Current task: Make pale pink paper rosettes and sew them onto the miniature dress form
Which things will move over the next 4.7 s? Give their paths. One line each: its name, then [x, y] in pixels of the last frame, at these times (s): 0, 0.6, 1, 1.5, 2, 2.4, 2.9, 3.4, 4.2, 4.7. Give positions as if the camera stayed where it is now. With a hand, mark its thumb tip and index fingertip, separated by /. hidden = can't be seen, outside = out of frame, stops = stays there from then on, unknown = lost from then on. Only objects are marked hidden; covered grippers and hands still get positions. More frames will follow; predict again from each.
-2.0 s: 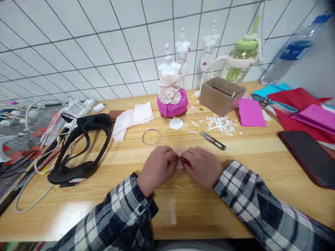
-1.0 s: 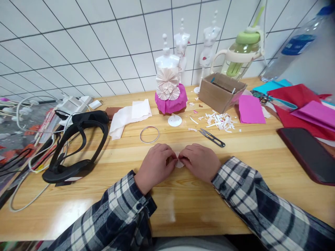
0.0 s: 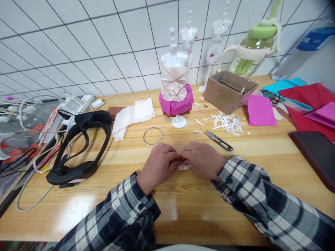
pale pink paper rosette: [183, 165] [181, 159] [177, 154] [174, 150] [179, 153] [179, 150] [178, 153] [180, 155] [177, 156] [177, 155]
left hand: [182, 162]/[182, 161] [183, 158]/[180, 157] [180, 153]/[176, 150] [176, 149]/[171, 144] [182, 154]/[178, 148] [183, 157]/[178, 145] [182, 155]/[175, 146] [184, 157]/[175, 144] [179, 157]/[177, 150] [181, 155]/[174, 146]
right hand: [186, 161]/[184, 162] [183, 156]/[179, 156] [182, 156]/[184, 143] [180, 156]/[185, 140] [183, 156]/[184, 140] [183, 155]/[185, 139] [184, 154]/[186, 138] [183, 156]/[185, 139] [190, 154]/[186, 140] [184, 155]/[185, 140]

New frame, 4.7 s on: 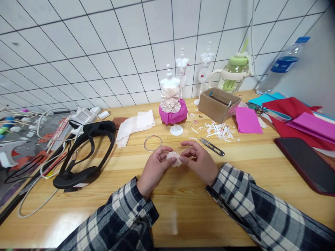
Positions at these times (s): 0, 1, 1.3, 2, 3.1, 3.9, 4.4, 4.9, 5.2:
pale pink paper rosette: [174, 158] [172, 156] [172, 154] [166, 152] [167, 153] [167, 154] [167, 155] [170, 156] [170, 156]
black thread snips: [213, 147] [208, 142] [207, 139] [186, 161] [179, 157] stops
left hand: [178, 158]/[172, 150] [173, 154]/[170, 149] [174, 157]/[170, 147] [170, 154]/[166, 150] [171, 155]/[167, 148] stops
right hand: [180, 158]/[181, 145] [206, 142]/[212, 140] [207, 139]/[209, 141] [184, 153]/[182, 158] [178, 160]/[177, 165] stops

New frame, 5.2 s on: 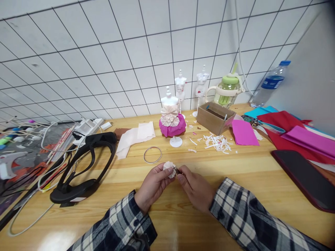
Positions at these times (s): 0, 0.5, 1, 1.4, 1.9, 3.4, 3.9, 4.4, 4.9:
pale pink paper rosette: [170, 169] [170, 169] [170, 170] [171, 169] [169, 169] [171, 172] [171, 172] [172, 173] [173, 175]
left hand: [173, 168]/[175, 167] [174, 169]/[174, 168] [174, 170]/[175, 169] [173, 168]/[174, 167] [172, 167]/[172, 167] [175, 169]/[175, 169] [175, 169]/[175, 169] [177, 170]/[176, 171] [179, 173]/[178, 174]

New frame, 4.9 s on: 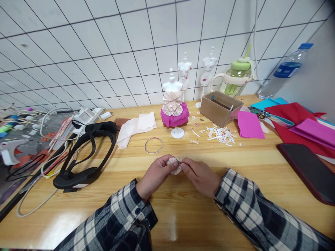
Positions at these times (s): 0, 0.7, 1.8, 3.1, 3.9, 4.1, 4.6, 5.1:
left hand: [180, 164]/[179, 165] [178, 162]/[178, 160] [177, 160]/[177, 159] [177, 161]/[177, 160] [176, 159]/[177, 159] [176, 158]/[177, 159] [178, 161]/[177, 161] [179, 161]/[177, 162]

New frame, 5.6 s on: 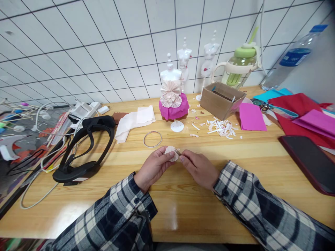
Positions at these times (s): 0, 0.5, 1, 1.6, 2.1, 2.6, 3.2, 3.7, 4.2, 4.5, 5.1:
black thread snips: [179, 153] [179, 154] [180, 153] [180, 153] [179, 155] [179, 154] [179, 154] [179, 154] [180, 153] [189, 151] [210, 134]
thin pale pink paper trimming: hidden hidden hidden hidden hidden hidden hidden hidden hidden [178, 157] [199, 142]
right hand: [180, 157]/[181, 164] [180, 157]/[180, 163] [180, 157]/[181, 163] [180, 157]/[183, 163] [179, 158]/[183, 166] [180, 158]/[180, 164] [180, 158]/[179, 163] [180, 158]/[180, 164] [180, 157]/[182, 163] [181, 154]/[182, 148] [201, 142]/[207, 124]

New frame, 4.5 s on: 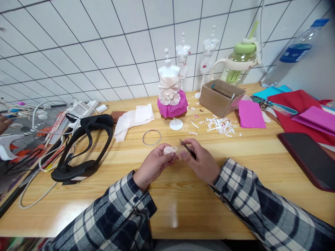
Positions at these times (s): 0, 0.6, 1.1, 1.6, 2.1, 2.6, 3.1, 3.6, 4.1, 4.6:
black thread snips: [188, 149] [209, 132] [180, 153] stops
thin pale pink paper trimming: [177, 155] [198, 140] [200, 137] stops
right hand: [180, 152]/[181, 146] [200, 140]/[206, 122] [179, 157]/[179, 160] [181, 154]/[179, 156] stops

